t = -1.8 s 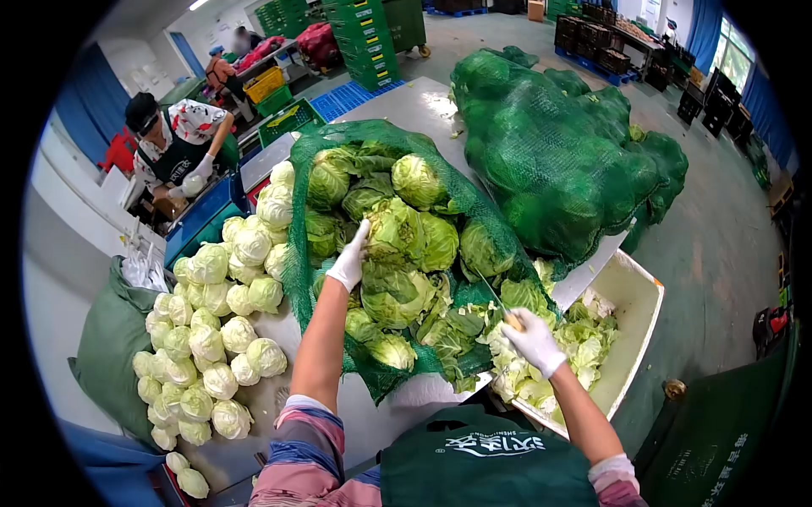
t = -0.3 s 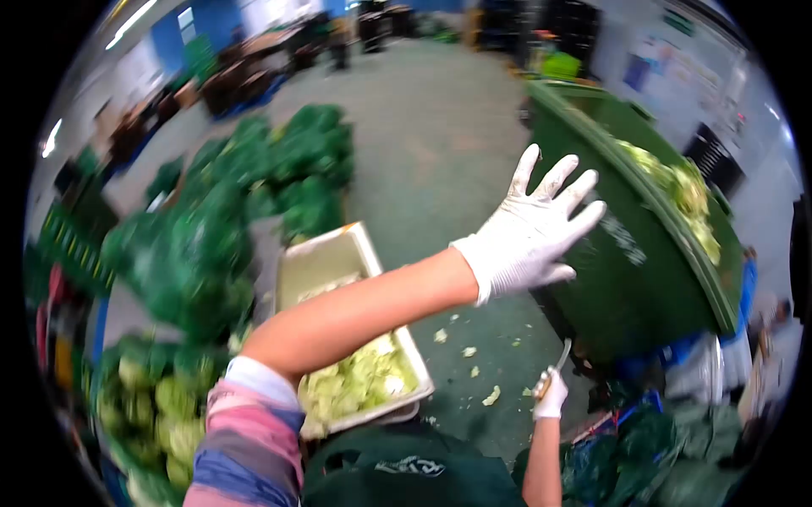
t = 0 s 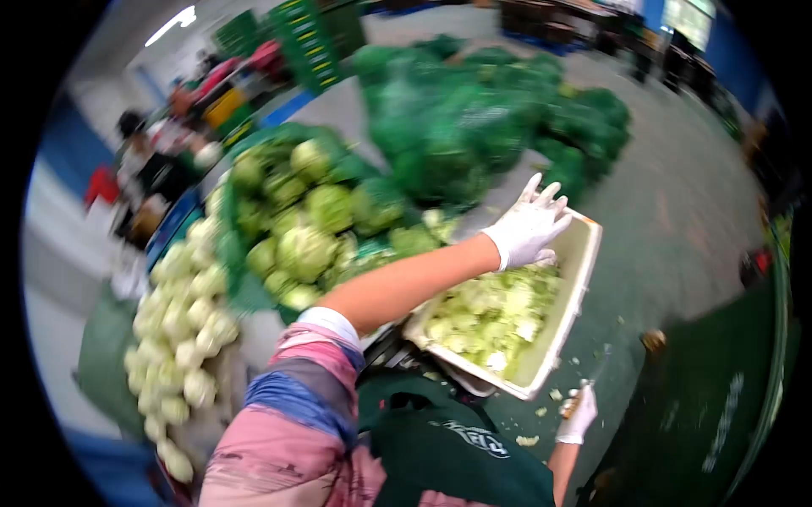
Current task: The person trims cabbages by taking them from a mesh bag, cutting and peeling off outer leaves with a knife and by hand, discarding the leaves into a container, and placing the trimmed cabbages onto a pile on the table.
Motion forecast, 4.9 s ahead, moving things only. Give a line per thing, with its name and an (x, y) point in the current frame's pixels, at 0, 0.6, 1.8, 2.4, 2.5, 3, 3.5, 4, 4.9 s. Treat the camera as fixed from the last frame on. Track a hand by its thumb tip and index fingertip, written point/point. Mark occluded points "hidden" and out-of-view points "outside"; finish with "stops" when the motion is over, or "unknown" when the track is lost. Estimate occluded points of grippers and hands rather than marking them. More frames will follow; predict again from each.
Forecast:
knife with wooden handle: (575, 401) (467, 290) (393, 265) (387, 274) (387, 274) (388, 283) (389, 291) (391, 280) (396, 256)
large pale green cabbage: (306, 253) (306, 253) (363, 270) (365, 279) (366, 278) (372, 279) (360, 286) (387, 276) (388, 280)
left hand: (550, 254)/(567, 218) (267, 289)/(253, 272) (362, 278)/(346, 245) (364, 300)/(339, 256) (366, 303)/(341, 257) (374, 305)/(348, 255) (363, 310)/(335, 267) (380, 282)/(361, 270) (385, 286)/(372, 264)
right hand: (588, 385)/(583, 382) (465, 309)/(464, 307) (387, 272)/(390, 271) (393, 295)/(400, 286) (394, 298)/(401, 290) (407, 303)/(411, 298) (394, 313)/(398, 305) (408, 296)/(417, 262) (400, 264)/(409, 251)

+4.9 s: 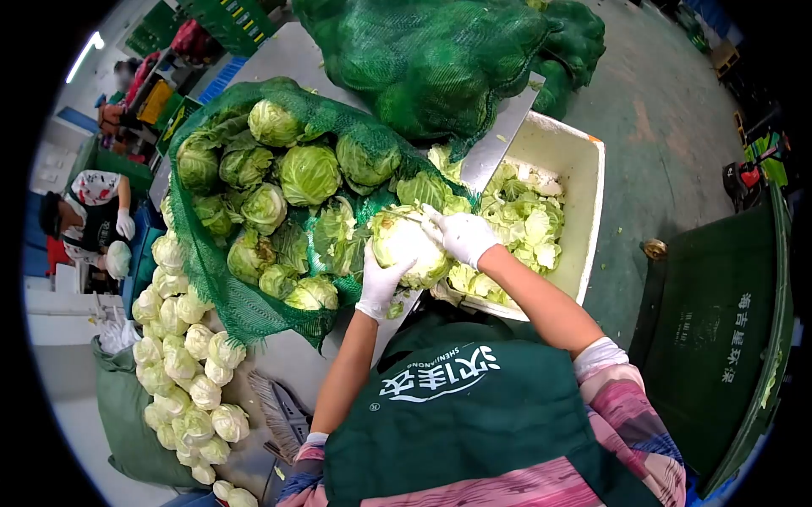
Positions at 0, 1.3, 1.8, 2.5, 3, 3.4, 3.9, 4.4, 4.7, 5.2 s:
knife with wooden handle: (416, 218) (460, 211) hidden hidden (394, 225) (390, 203) (378, 204) (416, 196) (416, 202) (418, 213)
left hand: (414, 259)/(385, 233) (402, 269)/(376, 256) (405, 283)/(377, 257) (415, 255)/(361, 231) (424, 253)/(372, 232) (419, 256)/(370, 236) (415, 252)/(368, 232) (390, 260)/(345, 250) (418, 242)/(355, 251) (437, 240)/(379, 212)
right hand: (427, 229)/(429, 207) (461, 218)/(469, 204) (412, 220)/(428, 203) (435, 223)/(437, 192) (406, 228)/(390, 198) (396, 216)/(394, 201) (390, 201)/(398, 194) (423, 213)/(433, 201) (446, 219)/(456, 212) (419, 216)/(430, 190)

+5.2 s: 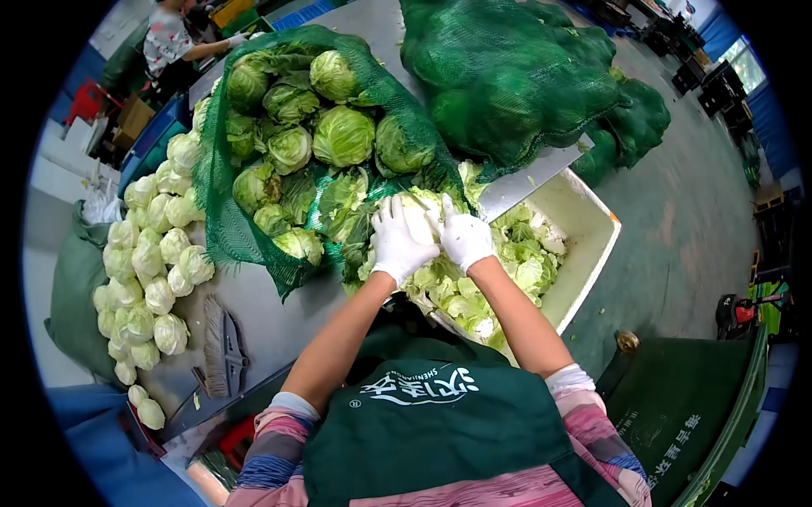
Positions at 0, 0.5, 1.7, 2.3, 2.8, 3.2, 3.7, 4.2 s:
knife with wooden handle: (429, 213) (454, 200) (421, 212) (475, 194) (512, 182) (442, 218) (441, 210) (462, 204)
large pale green cabbage: (411, 226) (414, 228) (422, 221) (423, 231) (418, 223) (432, 219) (416, 225) (412, 229)
left hand: (435, 245)/(394, 197) (420, 258)/(377, 205) (438, 246)/(403, 206) (427, 265)/(386, 210) (421, 250)/(399, 192) (439, 243)/(422, 187) (417, 254)/(401, 197) (408, 261)/(394, 201)
right hand: (429, 217)/(448, 198) (448, 213)/(462, 210) (432, 218)/(438, 183) (448, 193)/(463, 180) (504, 196)/(519, 196) (440, 239)/(463, 216) (433, 218)/(446, 212) (449, 219)/(462, 218)

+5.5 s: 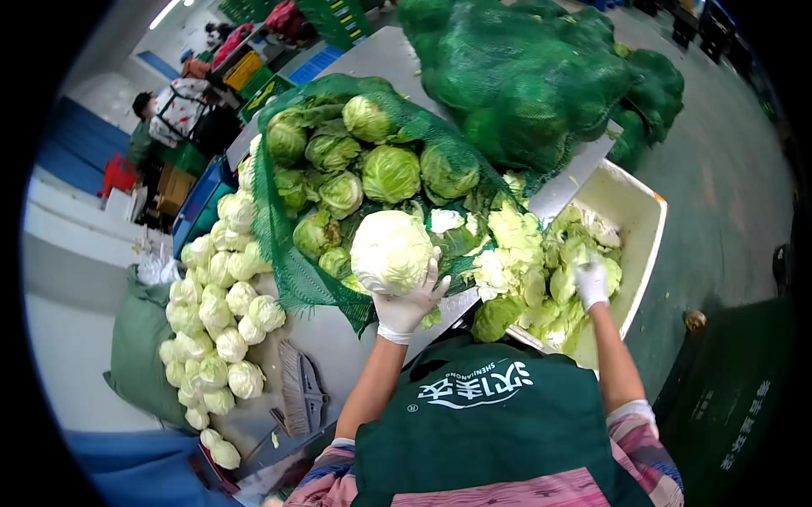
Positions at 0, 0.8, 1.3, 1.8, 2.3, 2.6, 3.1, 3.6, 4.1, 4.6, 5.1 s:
knife with wooden handle: hidden hidden (491, 277) (478, 256) (472, 247) stops
large pale green cabbage: (392, 252) (214, 321) (170, 345) (174, 358) stops
left hand: (370, 267)/(416, 243) (187, 339)/(200, 318) (155, 347)/(164, 343) (279, 163)/(294, 153) (365, 144)/(349, 141) (363, 170)/(353, 153) (367, 168)/(363, 154) (384, 111)/(387, 116) (524, 323)/(530, 315) (553, 282)/(559, 278) (458, 85)/(457, 80)
right hand: (575, 266)/(584, 250) (489, 288)/(488, 261) (482, 290)/(488, 265) (464, 281)/(476, 252) (432, 260)/(423, 222) (319, 295)/(317, 286) (282, 281)/(284, 275) (395, 129)/(404, 129) (547, 125)/(555, 132) (545, 122)/(552, 128) (475, 95)/(469, 93)

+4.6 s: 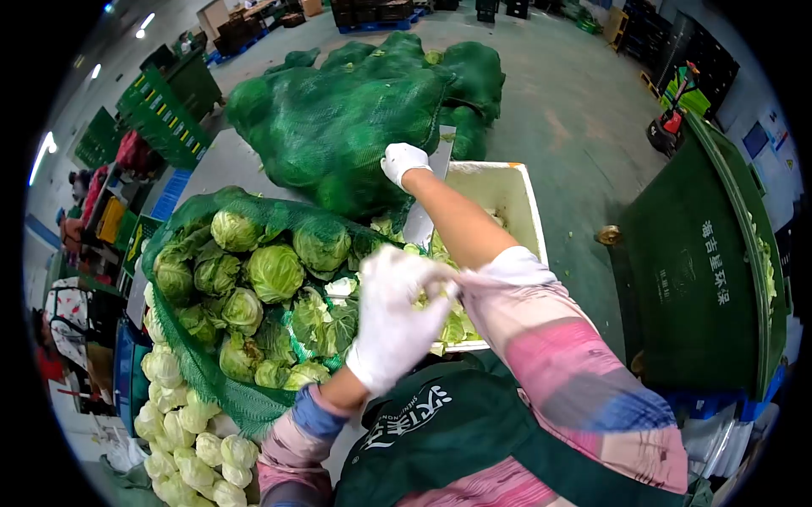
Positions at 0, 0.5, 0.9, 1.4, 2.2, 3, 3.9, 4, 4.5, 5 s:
knife with wooden handle: (375, 299) (375, 299) (375, 299) (370, 295) (378, 259) (441, 239) (390, 300) (392, 301) (401, 301) (383, 308)
leafy green cabbage: (322, 243) (322, 243) (322, 243) (320, 246) (365, 303) (361, 313) (374, 308) (373, 309) (375, 307) (355, 333)
left hand: (445, 285)/(447, 279) (294, 168)/(293, 163) (234, 281)/(235, 281) (292, 230)/(288, 230) (336, 311)/(342, 301) (367, 328)/(330, 292) (389, 323)/(341, 289) (390, 324)/(341, 290) (389, 320)/(343, 287) (351, 345)/(324, 330)
right hand: (381, 160)/(391, 162) (314, 168)/(308, 168) (370, 282)/(370, 274) (380, 303)/(373, 291) (383, 285)/(390, 280) (441, 264)/(451, 249) (402, 315)/(409, 310) (401, 315)/(408, 311) (401, 309)/(411, 308) (385, 323)/(382, 311)

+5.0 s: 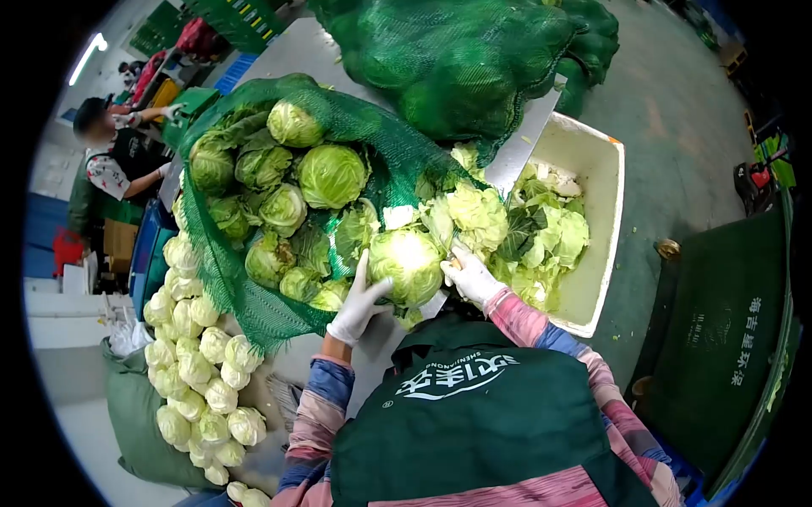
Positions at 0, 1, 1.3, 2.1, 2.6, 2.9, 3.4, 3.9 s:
knife with wooden handle: (444, 248) (435, 229) (441, 225) (430, 215) (488, 205) (421, 232) (434, 217) (445, 205)
leafy green cabbage: (405, 266) (415, 260) (408, 272) (428, 242) (420, 255) (413, 250) stops
left hand: (399, 283)/(371, 255) (426, 264)/(378, 245) (412, 283)/(379, 254) (427, 224)/(405, 207) (410, 259)/(396, 228) (401, 253)/(386, 229) (397, 257)/(382, 231) (395, 261)/(375, 241)
right hand: (441, 267)/(441, 250) (436, 250)/(444, 226) (449, 232)/(452, 225) (446, 235)/(454, 204) (475, 210)/(482, 191) (427, 249)/(447, 208) (426, 232)/(447, 205) (436, 224)/(444, 215)

